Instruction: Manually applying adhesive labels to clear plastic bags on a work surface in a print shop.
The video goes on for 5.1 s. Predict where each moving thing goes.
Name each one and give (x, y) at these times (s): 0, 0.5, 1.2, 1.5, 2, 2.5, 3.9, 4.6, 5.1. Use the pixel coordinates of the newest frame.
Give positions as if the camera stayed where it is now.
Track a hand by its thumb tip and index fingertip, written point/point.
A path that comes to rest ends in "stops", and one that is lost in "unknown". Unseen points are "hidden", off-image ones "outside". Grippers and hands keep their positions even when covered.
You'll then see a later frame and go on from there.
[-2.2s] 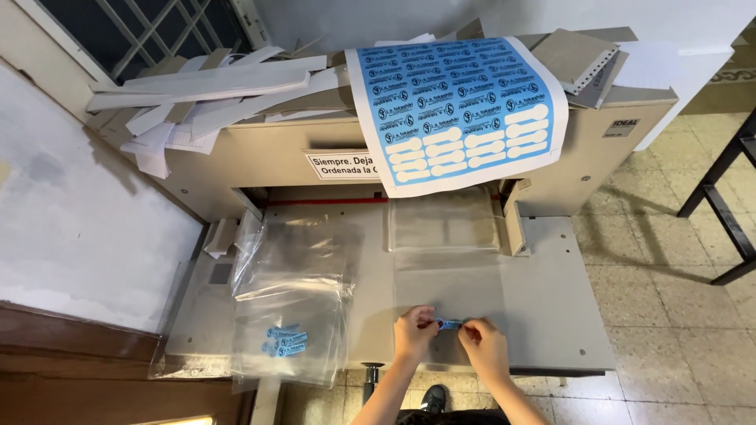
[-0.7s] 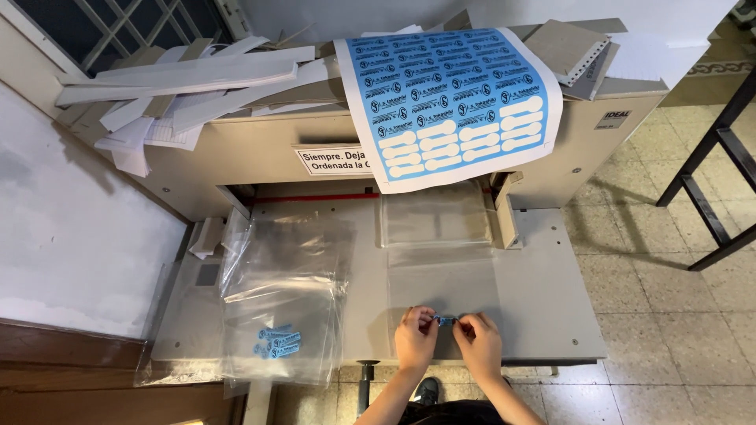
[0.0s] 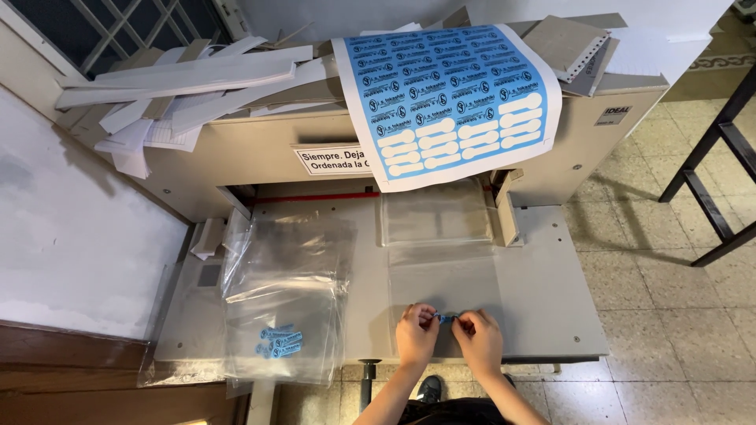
small blue adhesive label: (446, 316) (447, 318) (447, 316) (443, 319) hidden hidden (290, 345) (287, 342) (288, 339)
clear plastic bag: (444, 300) (444, 300) (444, 300) (444, 300) (444, 300) (440, 306) (287, 326) (289, 327) (291, 316)
clear plastic bag: hidden hidden hidden hidden hidden (436, 217) (440, 235) (443, 243) (431, 310)
left hand: (435, 318)/(434, 313) (434, 318)/(434, 313) (429, 319)/(433, 312) (430, 319)/(422, 316) (465, 356)/(453, 313) (455, 354)/(457, 331) (286, 358)/(284, 326) (307, 379)/(290, 352) (275, 371)/(286, 348)
right hand: (454, 322)/(456, 326) (454, 321)/(456, 325) (455, 322)/(458, 326) (463, 319)/(465, 318) (467, 318)/(471, 324) (447, 279)/(445, 257) (488, 257)/(504, 243) (488, 287)/(482, 270) (513, 331)/(495, 326)

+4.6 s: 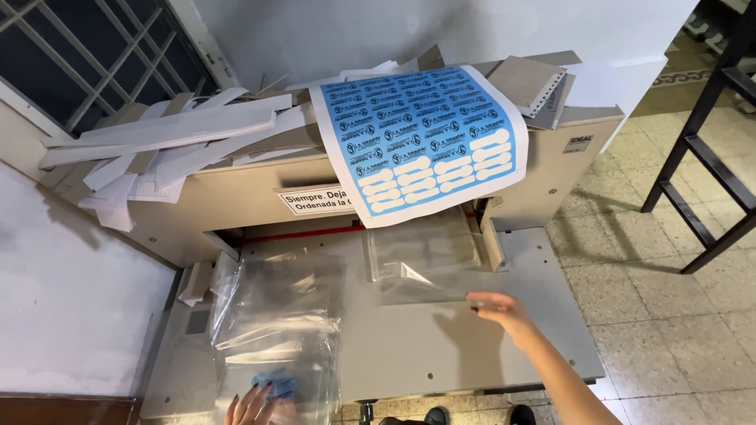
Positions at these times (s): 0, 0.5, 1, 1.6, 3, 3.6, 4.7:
blue label sheet: (418, 142) (418, 142) (418, 142) (418, 142) (418, 142) (418, 142) (404, 117)
clear plastic bag: (278, 369) (282, 347) stops
clear plastic bag: (428, 272) (422, 341) (433, 331) (440, 327) (437, 329) (435, 302) (435, 302)
left hand: (299, 422)/(281, 394) (266, 417)/(277, 390) (307, 351)/(291, 324) (440, 303)/(426, 274) (419, 394)/(428, 373) (402, 296)/(412, 291) (447, 154)/(453, 131)
right hand: (475, 313)/(468, 296) (504, 356)/(486, 351) (445, 367)/(444, 333) (448, 367)/(445, 334) (501, 407)/(492, 375) (529, 350)/(528, 325) (480, 143)/(483, 118)

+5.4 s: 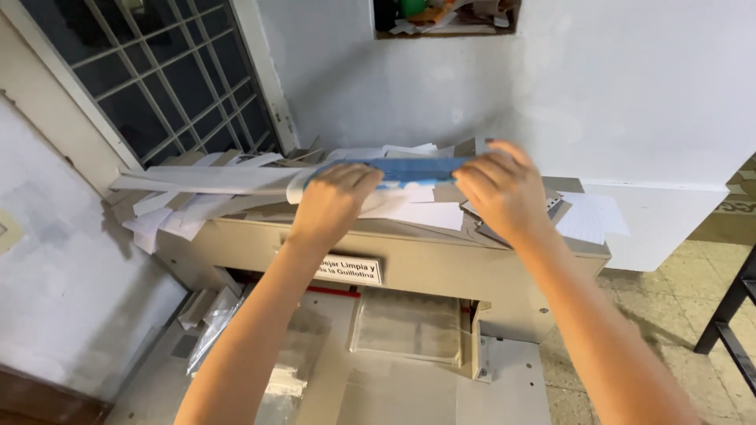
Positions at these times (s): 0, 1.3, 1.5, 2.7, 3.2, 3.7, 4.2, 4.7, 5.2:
blue label sheet: (408, 174) (411, 205) stops
left hand: (367, 182)/(380, 178) (378, 236)/(389, 228) (364, 240)/(376, 230) (311, 236)/(317, 234) (410, 235)/(416, 229) (426, 236)/(427, 233) (416, 232)/(428, 229) (418, 236)/(430, 229) (425, 234)/(430, 231)
right hand: (458, 172)/(460, 177) (439, 236)/(438, 229) (436, 237)/(436, 228) (463, 237)/(458, 239) (439, 238)/(445, 238) (443, 235)/(440, 234) (443, 242)/(441, 236) (439, 240)/(438, 234) (440, 240)/(435, 237)

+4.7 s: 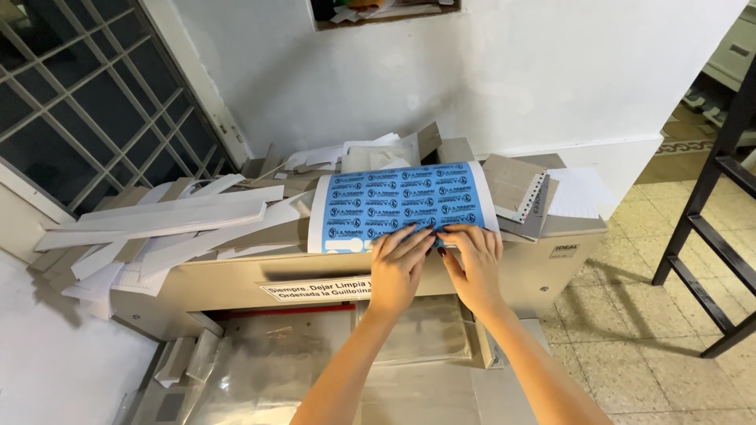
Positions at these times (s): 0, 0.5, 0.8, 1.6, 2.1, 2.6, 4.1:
right hand: (443, 247)/(442, 242) (447, 248)/(441, 246) (455, 247)/(448, 252) (442, 249)/(440, 258) (439, 249)/(435, 256) (443, 248)/(445, 268) (442, 248)/(455, 278)

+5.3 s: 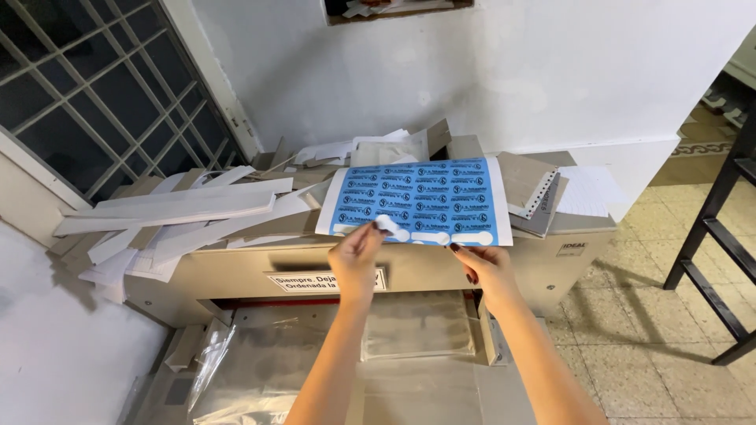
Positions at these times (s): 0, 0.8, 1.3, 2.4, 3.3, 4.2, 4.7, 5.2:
blue label sheet: (416, 202) (422, 209) (425, 220) (427, 230) stops
small blue adhesive label: (392, 228) (363, 270) (363, 277) (403, 273) (434, 219) (430, 214) (459, 373) outside
brown cardboard notepad: (526, 183) (526, 183) (526, 183) (526, 183) (529, 186) (443, 185) stops
left hand: (378, 229)/(381, 222) (343, 274)/(359, 264) (346, 284)/(360, 262) (384, 273)/(401, 271) (420, 214)/(430, 220) (416, 211)/(425, 215) (459, 394)/(459, 388) outside
right hand: (454, 249)/(452, 256) (472, 250)/(482, 280) (477, 273)/(477, 292) (463, 315)/(451, 327) (527, 194)/(552, 170) (469, 184)/(491, 173) (478, 378)/(465, 380) outside/(461, 423)

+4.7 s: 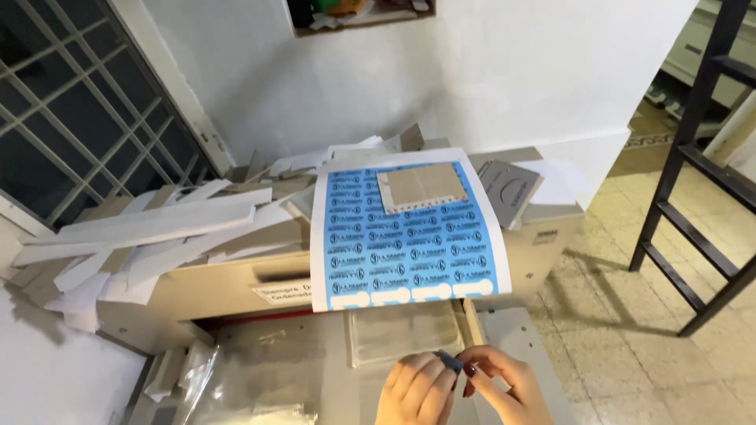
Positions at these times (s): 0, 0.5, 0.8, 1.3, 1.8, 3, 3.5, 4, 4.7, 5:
small blue adhesive label: (450, 361) outside outside outside outside outside stops
left hand: (451, 380)/(452, 375) outside outside/(422, 423) outside outside outside outside outside outside outside
right hand: (469, 364)/(456, 368) (463, 420)/(456, 411) (448, 419)/(444, 421) outside outside outside outside outside outside outside

